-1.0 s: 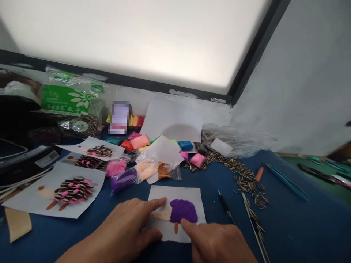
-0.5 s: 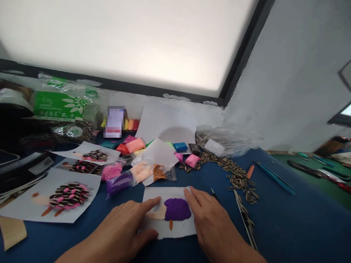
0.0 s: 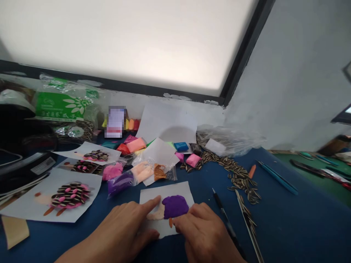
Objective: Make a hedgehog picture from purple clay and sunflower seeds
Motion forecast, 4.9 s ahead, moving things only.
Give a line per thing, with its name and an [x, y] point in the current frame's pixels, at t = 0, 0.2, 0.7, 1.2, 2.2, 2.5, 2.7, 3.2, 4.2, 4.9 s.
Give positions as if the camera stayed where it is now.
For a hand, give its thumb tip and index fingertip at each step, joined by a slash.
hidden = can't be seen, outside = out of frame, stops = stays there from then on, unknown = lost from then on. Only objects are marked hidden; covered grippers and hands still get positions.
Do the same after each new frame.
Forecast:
left hand: [149, 229]/[158, 198] [149, 227]/[158, 196] [150, 228]/[159, 197] [150, 227]/[159, 196] [184, 222]/[182, 232] [182, 225]/[176, 236] [184, 220]/[174, 243] [183, 220]/[170, 242] [181, 214]/[184, 224] [192, 246]/[191, 249]
right hand: [187, 225]/[174, 233] [181, 224]/[171, 230] [186, 228]/[171, 232] [191, 227]/[174, 227] [181, 224]/[179, 231] [178, 226]/[173, 231] [179, 229]/[175, 235] [177, 233]/[171, 228] [177, 231]/[181, 216] [175, 229]/[175, 221]

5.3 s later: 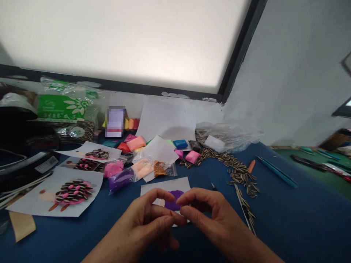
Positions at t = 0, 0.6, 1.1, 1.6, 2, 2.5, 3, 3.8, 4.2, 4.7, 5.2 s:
small brown clay leg piece: [172, 213] [176, 214] [175, 215] [174, 215] [175, 219] [176, 224] hidden hidden [180, 216] [181, 213] [175, 209]
left hand: [184, 211]/[177, 203] [184, 209]/[179, 225] [185, 210]/[178, 236] [182, 212]/[175, 231] [182, 214]/[176, 230] [184, 225]/[175, 240] [185, 222]/[182, 223] [185, 213]/[184, 214] [185, 215]/[177, 226] [183, 212]/[178, 230] [177, 202]/[174, 219]
right hand: [178, 207]/[174, 211] [177, 215]/[176, 222] [177, 222]/[175, 230] [179, 221]/[172, 229] [179, 220]/[172, 228] [183, 222]/[181, 231] [186, 208]/[184, 213] [180, 209]/[177, 217] [179, 223]/[184, 216] [176, 224]/[182, 216] [187, 206]/[183, 214]

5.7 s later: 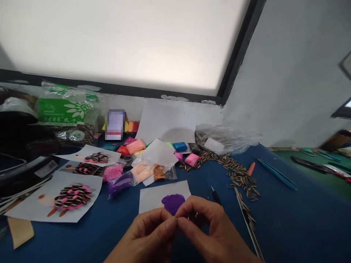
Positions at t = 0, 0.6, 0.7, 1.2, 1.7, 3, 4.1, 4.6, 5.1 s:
small brown clay leg piece: [177, 218] [175, 217] [173, 218] [178, 212] [182, 208] [182, 218] stops
left hand: [180, 213]/[173, 233] [176, 217]/[170, 226] [176, 218]/[168, 221] [176, 208]/[169, 224] [169, 215]/[170, 207] [152, 225]/[162, 199] stops
right hand: [176, 218]/[174, 225] [181, 211]/[181, 219] [182, 212]/[184, 225] [191, 254]/[189, 255] [186, 207]/[182, 217] [187, 218]/[185, 227] [197, 223]/[183, 222] [198, 225]/[181, 217] [198, 225]/[182, 219]

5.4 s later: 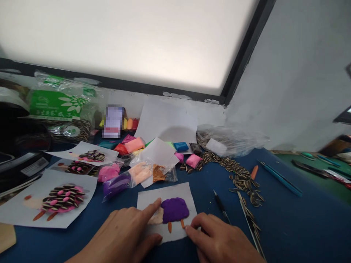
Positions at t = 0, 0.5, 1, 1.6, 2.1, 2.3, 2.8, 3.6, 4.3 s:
right hand: [201, 237]/[184, 231] [193, 234]/[183, 228] [193, 235]/[181, 223] [200, 238]/[181, 224] [197, 238]/[182, 224] [196, 238]/[180, 223] [191, 234]/[178, 227] [173, 250]/[170, 227] [199, 229]/[189, 230]

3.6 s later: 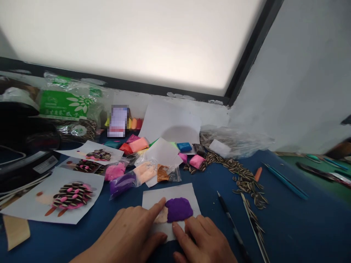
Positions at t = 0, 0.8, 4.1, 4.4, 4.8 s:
left hand: [155, 229]/[164, 199] [156, 228]/[164, 201] [171, 198]/[160, 221] [169, 200]/[165, 225] unknown
right hand: [178, 249]/[174, 227] [202, 230]/[192, 231] [187, 227]/[180, 235] [175, 210]/[168, 219] [169, 228]/[161, 224]

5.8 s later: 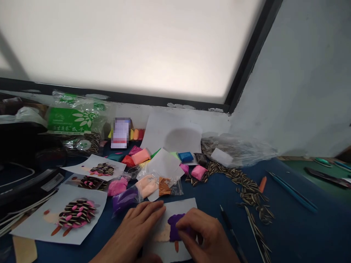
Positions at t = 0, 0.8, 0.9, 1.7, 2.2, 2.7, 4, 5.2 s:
clear bag of brown clay: [166, 187] [166, 187] [166, 187] [166, 187] [166, 187] [166, 187] [161, 202] [180, 176]
left hand: [152, 258]/[168, 209] [154, 262]/[167, 203] [153, 262]/[167, 203] [146, 262]/[164, 204] [149, 251]/[166, 202] [152, 224]/[165, 204] [136, 187]/[146, 182] [157, 205]/[158, 189]
right hand: [182, 230]/[177, 236] [160, 230]/[159, 238] [159, 229]/[157, 238] [160, 236]/[155, 235] [173, 223]/[161, 217] [186, 198]/[175, 190] [182, 205]/[172, 200] [181, 196]/[174, 200]

